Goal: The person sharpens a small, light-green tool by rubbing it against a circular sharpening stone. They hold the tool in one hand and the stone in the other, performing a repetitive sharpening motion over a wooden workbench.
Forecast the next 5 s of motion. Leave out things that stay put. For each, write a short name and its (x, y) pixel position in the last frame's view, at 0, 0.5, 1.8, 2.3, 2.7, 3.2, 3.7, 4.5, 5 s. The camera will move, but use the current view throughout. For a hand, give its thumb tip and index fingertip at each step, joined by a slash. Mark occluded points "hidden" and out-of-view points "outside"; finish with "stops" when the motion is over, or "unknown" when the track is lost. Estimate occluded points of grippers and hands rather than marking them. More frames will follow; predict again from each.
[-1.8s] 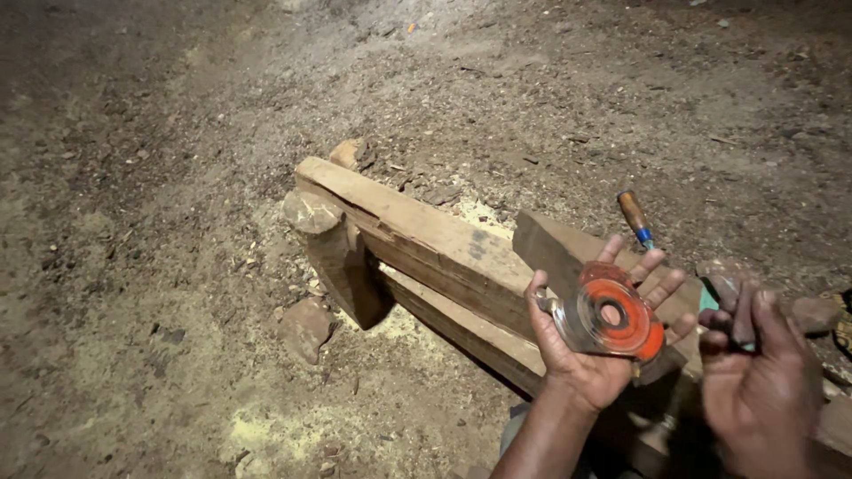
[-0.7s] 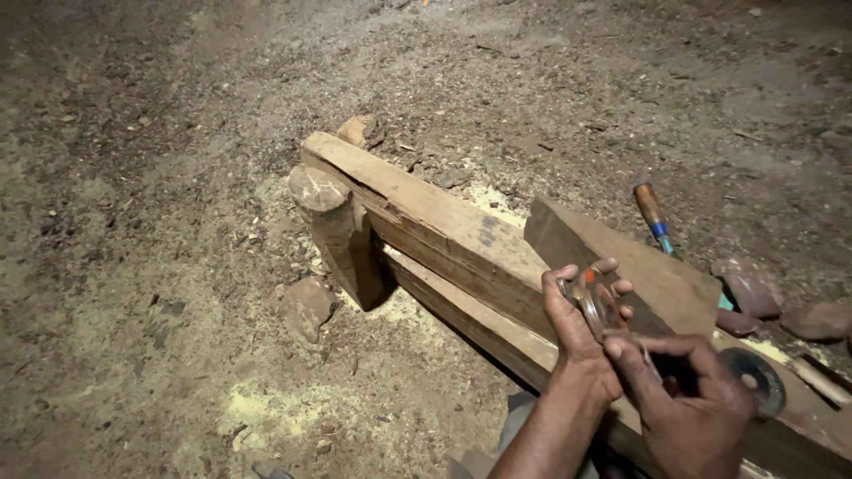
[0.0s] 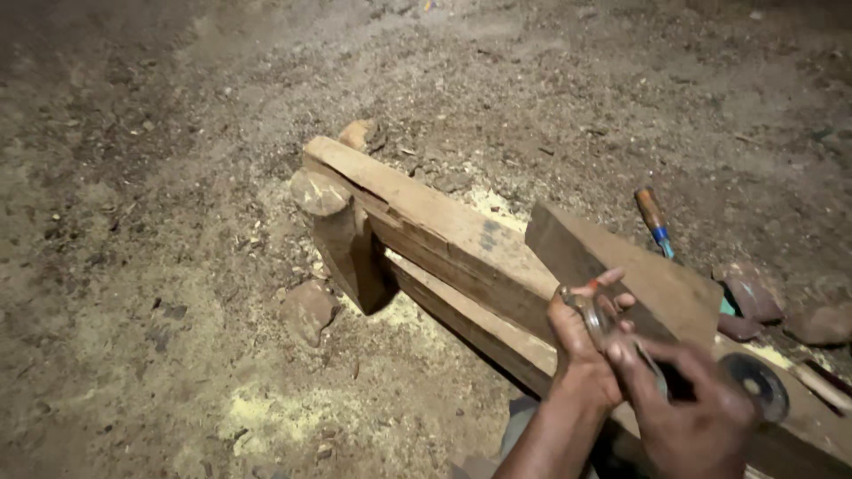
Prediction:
orange and silver round metal housing: (595, 314) (586, 308) (597, 327) (591, 314) (603, 314) (595, 308) (600, 304) (610, 315) (616, 313)
folded green-backed sandpaper piece: (648, 365) (647, 350) (665, 383) (648, 334) (659, 350) (652, 341) (657, 314) (666, 346) (655, 368)
left hand: (588, 286)/(619, 273) (586, 291)/(616, 277) (588, 290)/(617, 272) (585, 291)/(614, 271) (593, 281)/(624, 250) (593, 286)/(623, 253) (594, 294)/(621, 262) (586, 286)/(623, 253) (597, 293)/(643, 271)
right hand: (629, 344)/(638, 329) (628, 348)/(638, 331) (632, 348)/(644, 340) (630, 326)/(641, 324) (633, 320)/(644, 324) (633, 323)/(643, 319) (640, 325)/(648, 321) (638, 325)/(647, 324) (633, 359)/(637, 348)

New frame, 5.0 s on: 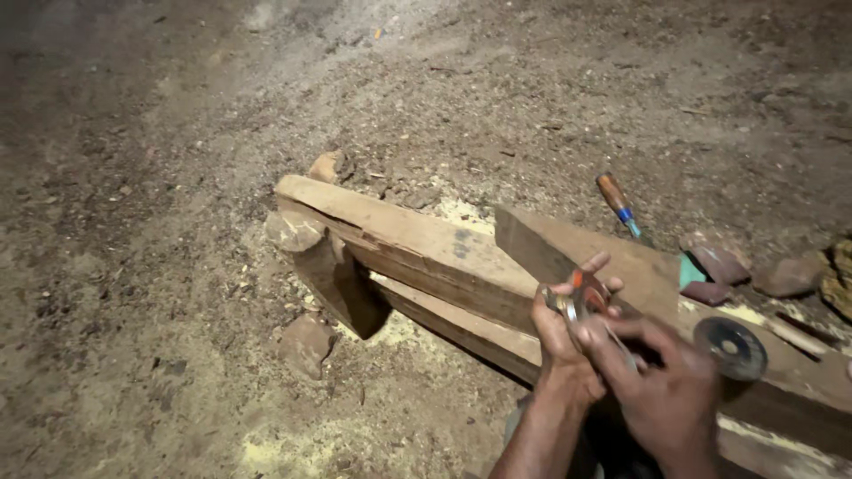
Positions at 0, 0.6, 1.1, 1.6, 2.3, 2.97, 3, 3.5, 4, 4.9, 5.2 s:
orange and silver round metal housing: (586, 302) (594, 305) (594, 296) (593, 299) (593, 307) (594, 306) (594, 301) (600, 319) stops
folded green-backed sandpaper piece: (622, 349) (629, 349) (615, 319) (621, 325) (621, 346) (623, 346) (614, 328) (632, 362) (619, 344) (623, 349) (625, 357)
left hand: (564, 285)/(605, 258) (575, 283)/(627, 260) (572, 289)/(622, 264) (570, 288)/(620, 258) (568, 288)/(618, 254) (571, 286)/(620, 263) (573, 289)/(621, 266) (576, 284)/(639, 268) (577, 289)/(639, 277) stops
right hand: (601, 343)/(604, 332) (601, 335)/(606, 320) (593, 335)/(599, 316) (597, 328)/(606, 314) (594, 328)/(606, 319) (598, 344)/(607, 329) (598, 342)/(609, 328) (597, 340)/(601, 324) (597, 337)/(605, 318) (591, 343)/(597, 331) (593, 344)/(602, 330)

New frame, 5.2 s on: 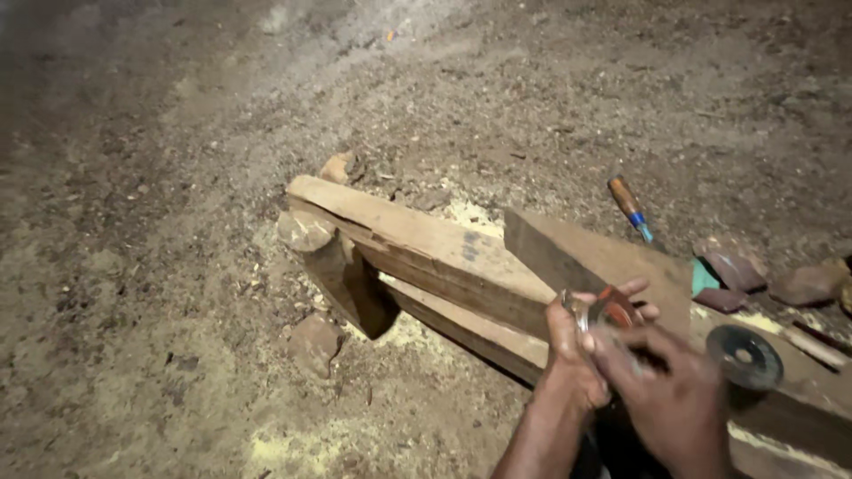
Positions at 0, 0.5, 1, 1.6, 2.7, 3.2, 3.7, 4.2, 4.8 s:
orange and silver round metal housing: (603, 315) (606, 306) (598, 317) (603, 316) (600, 303) (596, 297) (597, 295) (598, 297) (600, 303)
folded green-backed sandpaper piece: (632, 358) (634, 335) (641, 357) (629, 358) (634, 349) (630, 330) (631, 324) (635, 328) (631, 341)
left hand: (586, 291)/(650, 282) (588, 293)/(647, 291) (576, 283)/(639, 273) (579, 284)/(644, 280) (584, 285)/(631, 256) (580, 289)/(624, 258) stops
right hand: (599, 345)/(610, 330) (609, 355)/(613, 340) (614, 350)/(615, 339) (601, 334)/(610, 323) (613, 330)/(623, 322) (612, 338)/(617, 327) (612, 340)/(627, 331) (611, 335)/(621, 325) (611, 347)/(619, 333)

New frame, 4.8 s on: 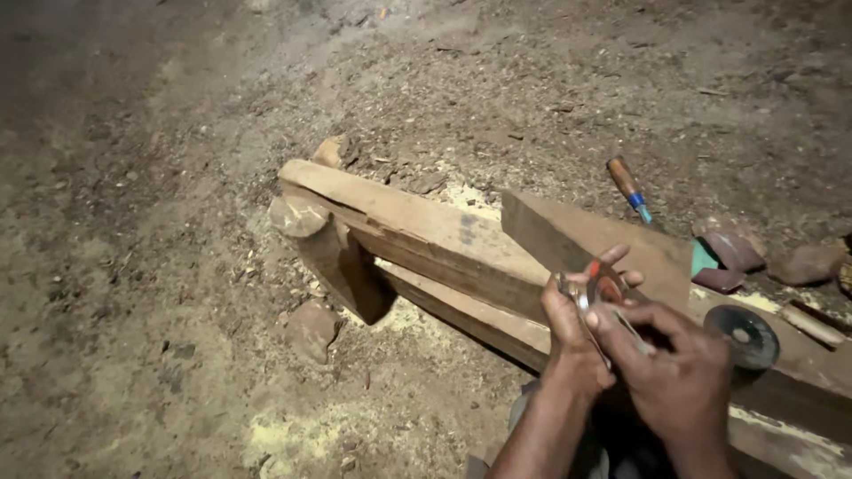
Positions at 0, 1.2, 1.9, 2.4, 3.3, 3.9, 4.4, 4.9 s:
orange and silver round metal housing: (598, 293) (597, 303) (588, 304) (578, 296) (583, 302) (580, 311) (595, 303) (589, 311)
folded green-backed sandpaper piece: (630, 330) (639, 328) (630, 349) (623, 325) (630, 335) (631, 332) (645, 342) (635, 361)
left hand: (574, 274)/(623, 251) (575, 276)/(632, 260) (552, 272)/(602, 260) (551, 282)/(606, 271) (563, 285)/(619, 276) (572, 283)/(620, 274) (567, 283)/(624, 274) (570, 275)/(614, 273)
right hand: (610, 337)/(618, 322) (625, 328)/(627, 322) (602, 315)/(613, 304) (602, 323)/(613, 308) (606, 326)/(617, 312) (601, 325)/(612, 311) (610, 322)/(624, 313) (607, 321)/(619, 310)

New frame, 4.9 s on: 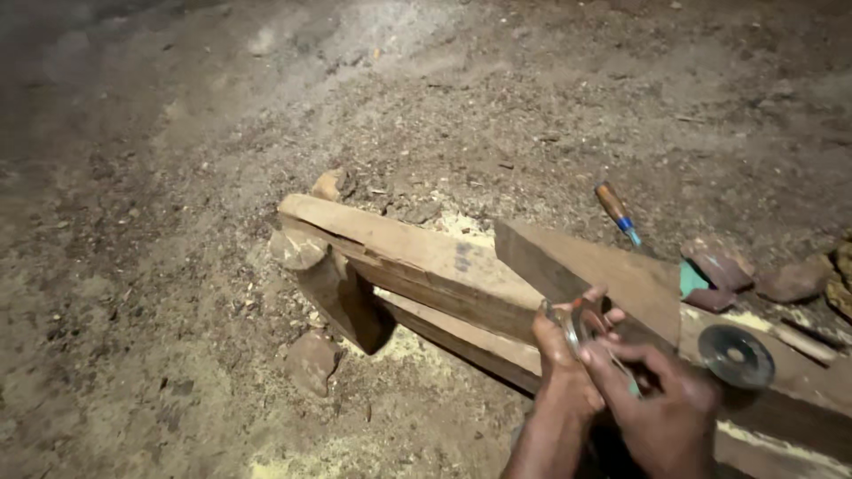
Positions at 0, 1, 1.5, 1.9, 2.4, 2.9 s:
orange and silver round metal housing: (580, 327) (584, 318) (594, 331) (597, 318) (581, 314) (576, 316)
folded green-backed sandpaper piece: (624, 375) (630, 353) (633, 383) (640, 354) (635, 341) (630, 326)
left hand: (560, 293)/(601, 289) (558, 300)/(615, 285) (569, 300)/(626, 283) (574, 304)/(632, 287) (573, 291)/(610, 262) (559, 309)/(602, 276)
right hand: (595, 337)/(606, 325) (598, 340)/(608, 329) (600, 355)/(609, 340) (609, 346)/(617, 333) (607, 322)/(621, 311) (605, 331)/(621, 323)

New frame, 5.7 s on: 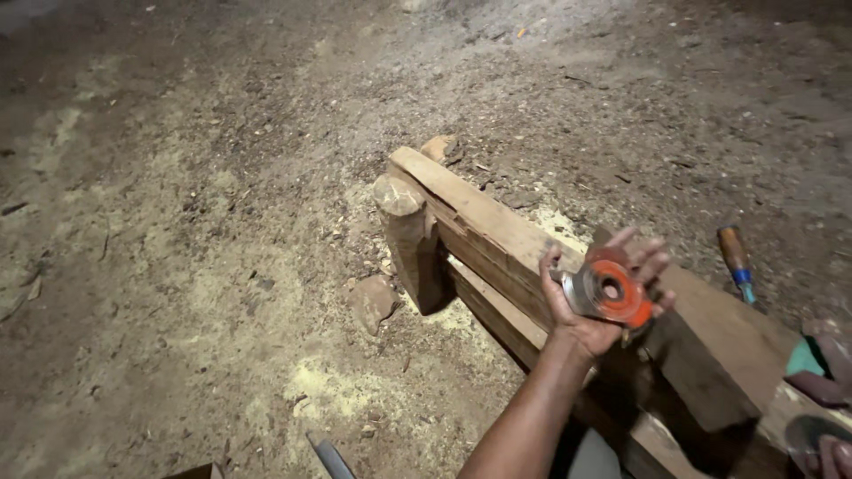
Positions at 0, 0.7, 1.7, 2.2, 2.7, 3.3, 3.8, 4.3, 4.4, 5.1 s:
orange and silver round metal housing: (608, 290) (640, 327) (738, 405) (728, 395) (724, 389) (718, 388) (715, 383) (722, 387) (705, 381) (714, 384)
folded green-backed sandpaper piece: hidden outside (749, 453) (741, 451) (748, 418) (743, 427) (753, 415) (729, 441) (736, 416) (731, 433)
left hand: (547, 244)/(631, 227) (592, 273)/(669, 262) (687, 327)/(826, 367) (681, 328)/(824, 355) (683, 330)/(821, 356) (679, 332)/(818, 356) (680, 332)/(806, 361) (674, 320)/(801, 341) (673, 333)/(794, 354) (670, 322)/(801, 338)
right hand: (788, 434)/(774, 433) (794, 472)/(801, 459) (727, 435)/(732, 414) (710, 418)/(728, 408) (714, 409)/(730, 404) (713, 411)/(727, 403) (717, 405)/(730, 391) (702, 401)/(717, 390) (698, 407)/(715, 394) (706, 400)/(723, 391)

